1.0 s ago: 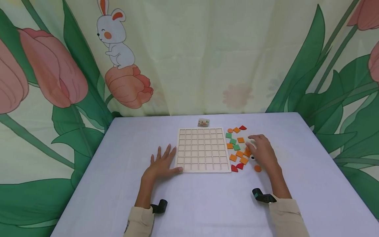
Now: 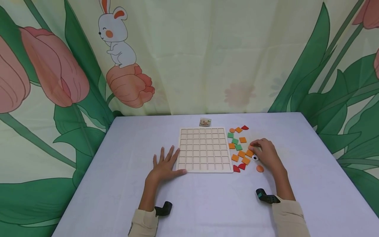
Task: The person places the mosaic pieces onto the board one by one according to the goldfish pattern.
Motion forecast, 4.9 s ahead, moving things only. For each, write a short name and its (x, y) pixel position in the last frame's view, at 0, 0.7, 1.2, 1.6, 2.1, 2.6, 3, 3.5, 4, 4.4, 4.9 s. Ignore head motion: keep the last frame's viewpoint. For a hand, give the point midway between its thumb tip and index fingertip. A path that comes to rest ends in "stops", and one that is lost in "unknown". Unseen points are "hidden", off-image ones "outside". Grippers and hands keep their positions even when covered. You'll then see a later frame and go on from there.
orange round mosaic piece: (250, 148) (251, 148) (251, 147) (245, 144) (221, 142) (202, 145) (194, 145) (184, 142) stops
right hand: (252, 147) (253, 148) (253, 147) (247, 144) (222, 143) (203, 145) (195, 145) (186, 143) stops

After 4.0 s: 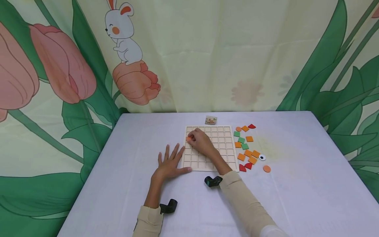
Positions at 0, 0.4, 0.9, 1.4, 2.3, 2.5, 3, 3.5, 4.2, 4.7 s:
orange round mosaic piece: (238, 128) (238, 128) (238, 128) (238, 128) (238, 128) (238, 128) (239, 129) (239, 128) (231, 130) (213, 139)
right hand: (190, 140) (190, 140) (191, 139) (199, 134) (239, 126) (239, 128) (241, 130) (241, 129) (232, 130) (213, 139)

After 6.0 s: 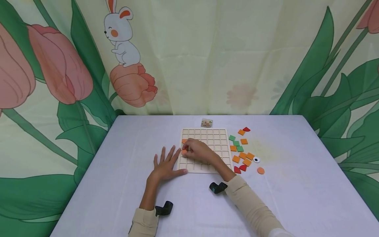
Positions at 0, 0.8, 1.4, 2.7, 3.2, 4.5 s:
right hand: (185, 153) (185, 153) (186, 153) (234, 157) (256, 166) (260, 172)

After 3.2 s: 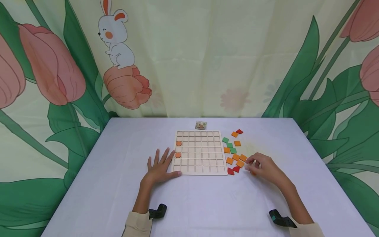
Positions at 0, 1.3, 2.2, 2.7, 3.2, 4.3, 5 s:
orange round mosaic piece: hidden (252, 171) (229, 164) (208, 162) (192, 161) (184, 161) (184, 161)
right hand: (248, 167) (253, 172) (231, 167) (210, 164) (194, 162) (186, 161) (186, 162)

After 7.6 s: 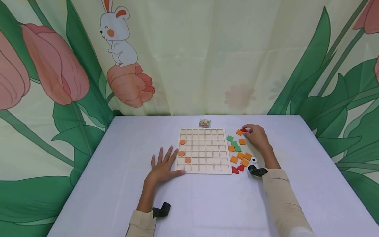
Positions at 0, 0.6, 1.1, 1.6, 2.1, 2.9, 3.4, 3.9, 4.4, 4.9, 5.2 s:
red quarter-circle mosaic piece: (244, 130) (245, 131) (245, 132) (245, 133) (245, 134) (241, 132) (225, 133) (208, 138) (197, 141) stops
right hand: (246, 131) (247, 132) (246, 132) (247, 134) (248, 135) (244, 133) (228, 133) (210, 138) (199, 141) stops

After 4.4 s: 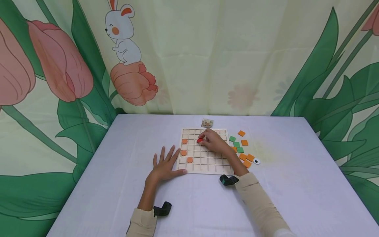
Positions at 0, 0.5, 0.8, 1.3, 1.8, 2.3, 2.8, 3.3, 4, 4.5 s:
right hand: (201, 141) (199, 142) (199, 142) (199, 142) (199, 143) (201, 141) (217, 138) (242, 132) (244, 134) (243, 135)

